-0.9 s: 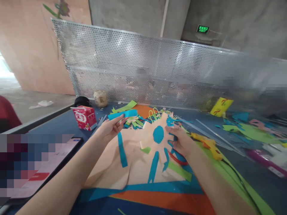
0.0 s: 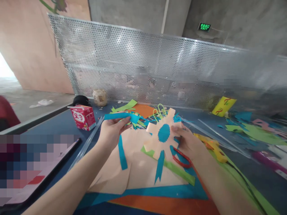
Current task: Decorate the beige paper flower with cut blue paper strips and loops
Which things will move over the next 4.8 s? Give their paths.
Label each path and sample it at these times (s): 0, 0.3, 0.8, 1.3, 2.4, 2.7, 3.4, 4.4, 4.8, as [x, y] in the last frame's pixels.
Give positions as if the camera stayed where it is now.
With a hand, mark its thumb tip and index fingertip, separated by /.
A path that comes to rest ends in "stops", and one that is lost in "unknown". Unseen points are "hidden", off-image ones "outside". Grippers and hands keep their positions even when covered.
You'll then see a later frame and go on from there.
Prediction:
wide blue paper strip: [122, 116] [125, 114] [131, 136] [129, 113] [130, 115] [130, 115] stops
left hand: [131, 117]/[125, 118] [140, 122]/[132, 114] [141, 124]/[135, 122] [142, 126]/[134, 125] [141, 125]/[137, 125] [142, 126]/[139, 125] [143, 127]/[140, 126] [136, 117]/[141, 124] [149, 130]/[145, 123]

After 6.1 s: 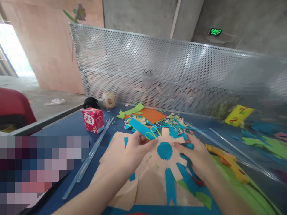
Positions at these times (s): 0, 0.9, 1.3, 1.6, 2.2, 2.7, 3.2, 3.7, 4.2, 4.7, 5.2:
wide blue paper strip: [141, 128] [145, 124] [144, 125] [144, 126] [142, 127] [144, 123] [144, 122] [148, 121] [153, 133] [152, 135] [151, 135]
left hand: [160, 137]/[154, 139] [154, 132]/[153, 132] [161, 139]/[154, 127] [161, 140]/[154, 129] [160, 139]/[153, 133] [161, 139]/[150, 133] [159, 138]/[149, 127] [156, 138]/[136, 111] [163, 141]/[158, 129] [164, 142]/[161, 138] [161, 141]/[159, 136]

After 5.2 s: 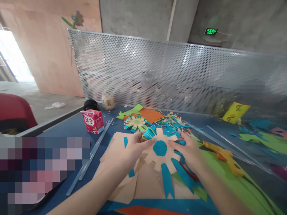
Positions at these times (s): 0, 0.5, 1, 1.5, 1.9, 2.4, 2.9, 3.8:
beige paper flower with blue center: [160, 148] [159, 148] [159, 147] [160, 146] [160, 147] [161, 147] [159, 146] [156, 143]
left hand: [158, 138]/[156, 134] [156, 137]/[155, 141] [156, 136]/[152, 140] [155, 134]/[154, 135] [154, 134]/[153, 133] [158, 137]/[154, 135] [152, 135]/[148, 127] [147, 133]/[145, 128]
right hand: [169, 140]/[171, 137] [169, 139]/[171, 136] [172, 137]/[172, 133] [172, 137]/[173, 132] [172, 136]/[173, 131] [172, 136]/[173, 132] [172, 137]/[175, 131] [169, 141]/[171, 132]

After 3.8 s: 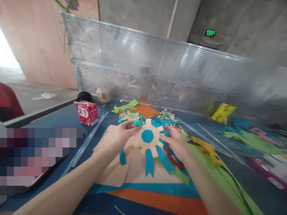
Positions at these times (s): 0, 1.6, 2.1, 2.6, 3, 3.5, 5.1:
beige paper flower with blue center: [148, 136] [141, 120] [141, 121] [140, 124] [141, 124] [140, 123] hidden
wide blue paper strip: [138, 123] [141, 144] [141, 144] [142, 147] [143, 147] [142, 145] hidden
yellow hot glue gun: [209, 149] hidden [201, 125] [159, 125] [158, 126] [161, 126] [160, 125]
left hand: [140, 126]/[139, 122] [138, 123]/[132, 118] [136, 123]/[131, 120] [136, 127]/[132, 123] stops

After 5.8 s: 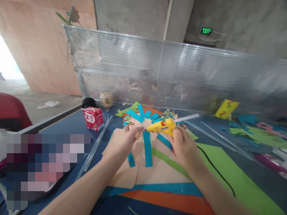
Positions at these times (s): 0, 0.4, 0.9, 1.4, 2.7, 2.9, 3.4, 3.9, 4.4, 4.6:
beige paper flower with blue center: [146, 126] [145, 125] [143, 124] [145, 123] [163, 122] [163, 126] [162, 138] [165, 137] [179, 145] [179, 144]
wide blue paper strip: [148, 149] [147, 148] [146, 145] [146, 147] [151, 94] [147, 101] [141, 107] [152, 122] [161, 155] [162, 155]
yellow hot glue gun: [165, 127] [167, 126] [174, 123] [206, 139] [214, 145] stops
left hand: [141, 128]/[138, 125] [140, 127]/[137, 125] [140, 125]/[136, 124] [142, 126]/[139, 123] [119, 112]/[112, 101] [144, 128]/[135, 104] [142, 140]/[139, 106] [153, 141]/[150, 107] [159, 154]/[168, 140] [160, 152]/[168, 140]
right hand: [171, 135]/[170, 134] [175, 135]/[171, 132] [176, 130]/[180, 128] [205, 134]/[208, 137] [175, 122]/[174, 124] [174, 126]/[175, 131] [173, 135]/[175, 137] [176, 134]/[177, 136] [197, 144]/[187, 137] [195, 141]/[187, 136]

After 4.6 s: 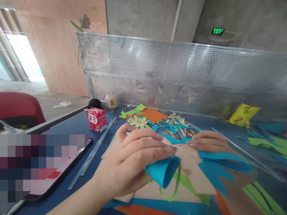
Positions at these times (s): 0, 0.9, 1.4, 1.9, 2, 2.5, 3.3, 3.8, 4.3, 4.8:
beige paper flower with blue center: [186, 158] [163, 141] [159, 142] [158, 143] [158, 143] [157, 144] [158, 144] [157, 145] [161, 140] [173, 147]
wide blue paper strip: [163, 170] [150, 122] [149, 122] [148, 123] [148, 123] [148, 123] [148, 124] [147, 125] [152, 122] [161, 171]
left hand: [162, 164]/[171, 151] [156, 134]/[153, 119] [153, 133]/[150, 124] [152, 132]/[149, 125] [152, 131]/[148, 123] [151, 132]/[148, 122] [147, 123]/[148, 121] [144, 121]/[143, 122] [154, 134]/[150, 123] [153, 149]/[161, 153]
right hand: [207, 154]/[196, 147] [179, 140]/[184, 149] [173, 143]/[172, 141] [171, 143]/[171, 143] [171, 143]/[171, 143] [171, 143]/[171, 145] [170, 143]/[171, 145] [169, 144]/[172, 147] [175, 142]/[176, 145] [194, 149]/[189, 146]

